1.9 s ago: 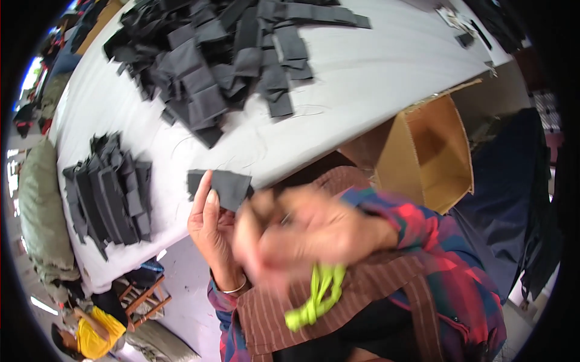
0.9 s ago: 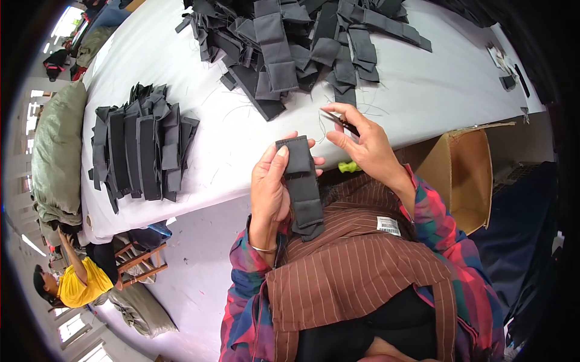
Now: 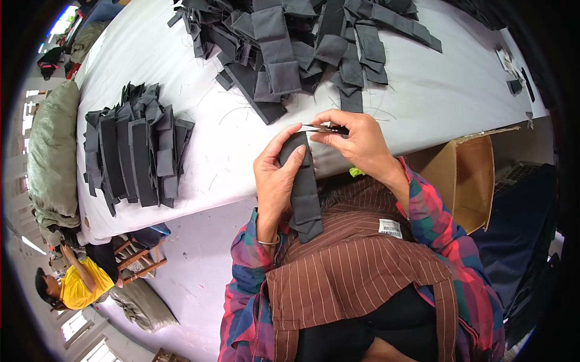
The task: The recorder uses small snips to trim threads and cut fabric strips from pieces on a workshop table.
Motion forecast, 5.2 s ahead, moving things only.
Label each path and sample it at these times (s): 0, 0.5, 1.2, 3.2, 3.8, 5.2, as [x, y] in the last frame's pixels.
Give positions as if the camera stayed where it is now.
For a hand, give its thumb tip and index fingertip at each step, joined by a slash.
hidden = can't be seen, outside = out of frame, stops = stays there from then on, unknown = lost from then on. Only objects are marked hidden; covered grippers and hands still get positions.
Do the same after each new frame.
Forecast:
dark gray fabric strip: [304, 188] [308, 191] [305, 190] [300, 198] [302, 196] [308, 208]
small black thread snips with green cord: [326, 129] [315, 137] [321, 135] [300, 179] [302, 180] [332, 176]
left hand: [305, 150]/[300, 129] [307, 146]/[304, 134] [298, 138]/[298, 136] [271, 154]/[276, 156] [272, 152]/[277, 148] [286, 230]/[302, 228]
right hand: [322, 134]/[319, 127] [316, 140]/[314, 132] [325, 140]/[321, 130] [304, 183]/[306, 174] [302, 180]/[305, 173] [312, 184]/[311, 182]

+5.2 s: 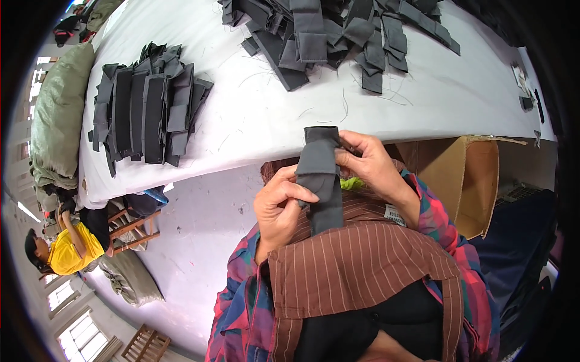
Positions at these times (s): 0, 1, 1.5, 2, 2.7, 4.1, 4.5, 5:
dark gray fabric strip: [322, 176] [298, 133] [314, 121] [290, 134] [288, 139] [295, 152] [292, 149] [300, 155]
small black thread snips with green cord: [348, 148] [348, 181] [349, 139] [323, 178] [351, 150] hidden hidden [343, 159]
left hand: [295, 198]/[313, 194] [309, 151]/[285, 125] [316, 155]/[298, 125] [305, 129]/[285, 118] [303, 146]/[274, 116] [317, 166]/[289, 135] [311, 166]/[281, 134] [301, 153]/[288, 128]
right hand: [328, 152]/[327, 152] [342, 172]/[320, 165] [332, 138]/[328, 142] [334, 168]/[322, 166] [356, 158]/[354, 146] [337, 164]/[339, 158] [344, 162]/[345, 156] [355, 165]/[353, 156]

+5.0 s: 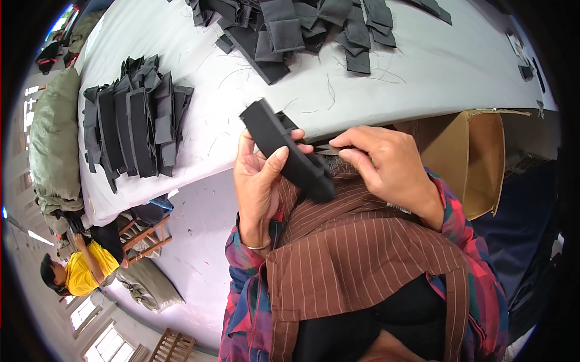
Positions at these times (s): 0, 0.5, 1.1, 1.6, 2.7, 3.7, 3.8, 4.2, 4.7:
dark gray fabric strip: [287, 151] [305, 163] [306, 171] [306, 180] [307, 170] [312, 171] [313, 171] [307, 173] [299, 175]
small black thread snips with green cord: [333, 150] [319, 129] [317, 114] [330, 128] [328, 153] [320, 157] [320, 157] [321, 156] [335, 150]
left hand: [287, 150]/[272, 124] [296, 147]/[290, 122] [304, 158]/[298, 117] [299, 182]/[314, 137] [309, 162]/[296, 123] [314, 176]/[308, 131] [312, 177]/[307, 131] unknown
right hand: [347, 155]/[344, 146] [323, 133]/[323, 125] [322, 116]/[320, 104] [334, 125]/[330, 118] [326, 162]/[322, 147] [323, 154]/[321, 150] [323, 154]/[321, 150] [323, 155]/[321, 152] [336, 149]/[333, 143]

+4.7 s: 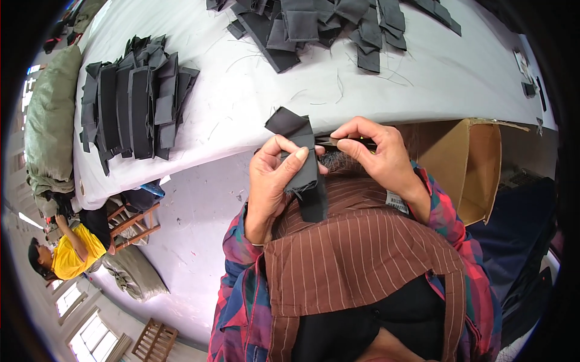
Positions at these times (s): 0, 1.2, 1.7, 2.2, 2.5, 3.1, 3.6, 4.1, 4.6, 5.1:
dark gray fabric strip: [303, 165] [303, 162] [311, 133] [309, 149] [326, 146] [318, 166] [325, 159] [330, 158] [333, 155] [319, 160]
small black thread snips with green cord: [341, 143] [338, 118] [342, 76] [336, 151] [360, 108] [331, 131] [367, 131] [339, 142] [366, 121] [341, 137]
left hand: [302, 153]/[303, 144] [314, 161]/[306, 133] [317, 141]/[313, 112] [292, 141]/[312, 135] [322, 154]/[331, 147] [320, 171]/[320, 162] [325, 155]/[328, 149] [327, 153]/[327, 142] [327, 151]/[330, 140] [316, 156]/[323, 143]
right hand: [342, 143]/[339, 136] [323, 137]/[323, 116] [319, 88]/[322, 94] [337, 155]/[328, 142] [343, 114]/[345, 114] [324, 144]/[328, 152] [351, 138]/[355, 116] [340, 146]/[339, 132] [356, 128]/[349, 112] [326, 151]/[324, 142]

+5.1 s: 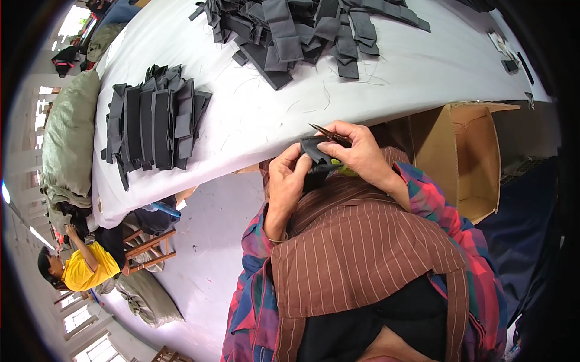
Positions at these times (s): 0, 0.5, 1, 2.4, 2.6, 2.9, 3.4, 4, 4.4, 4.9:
dark gray fabric strip: [315, 158] [315, 159] [320, 161] [326, 153] [326, 153] [326, 153] [288, 109] [286, 94] [294, 96] [288, 103]
small black thread snips with green cord: [331, 136] [322, 135] [324, 138] [328, 132] [330, 132] [328, 133] [336, 94] [327, 119] [339, 108] [337, 105]
left hand: [312, 155]/[317, 144] [305, 153]/[307, 140] [310, 153]/[314, 140] [317, 148]/[319, 139] [317, 148]/[319, 140] [318, 148]/[320, 140] [287, 135]/[287, 124] [296, 131]/[298, 126] [290, 117]/[288, 110] [305, 111]/[301, 108]
right hand: [320, 149]/[317, 143] [330, 141]/[324, 125] [336, 140]/[323, 129] [339, 133]/[335, 126] [340, 133]/[337, 126] [337, 133]/[336, 127] [333, 102]/[327, 91] [327, 125]/[326, 113] [331, 117]/[329, 107] [330, 111]/[327, 102]

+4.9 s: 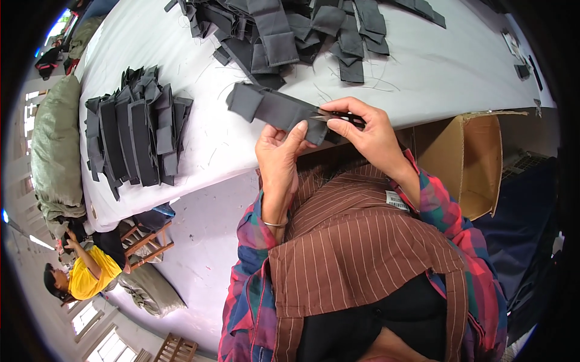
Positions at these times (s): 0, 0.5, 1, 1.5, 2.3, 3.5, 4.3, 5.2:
dark gray fabric strip: [281, 110] [277, 117] [276, 119] [277, 122] [275, 123] [283, 126] [261, 121] [263, 131]
small black thread snips with green cord: [337, 117] [335, 137] [334, 142] [333, 144] [342, 132] [348, 116] [326, 136] [327, 148]
left hand: [300, 122]/[295, 115] [292, 124]/[285, 118] [293, 129]/[285, 121] [294, 132]/[286, 123] [289, 132]/[281, 122] [290, 137]/[286, 124] [281, 145]/[242, 118] [273, 147]/[255, 127]
right hand: [329, 124]/[326, 112] [340, 144]/[337, 127] [338, 148]/[338, 137] [336, 150]/[339, 139] [342, 136]/[346, 127] [346, 122]/[343, 111] [320, 149]/[320, 128] [328, 153]/[333, 140]

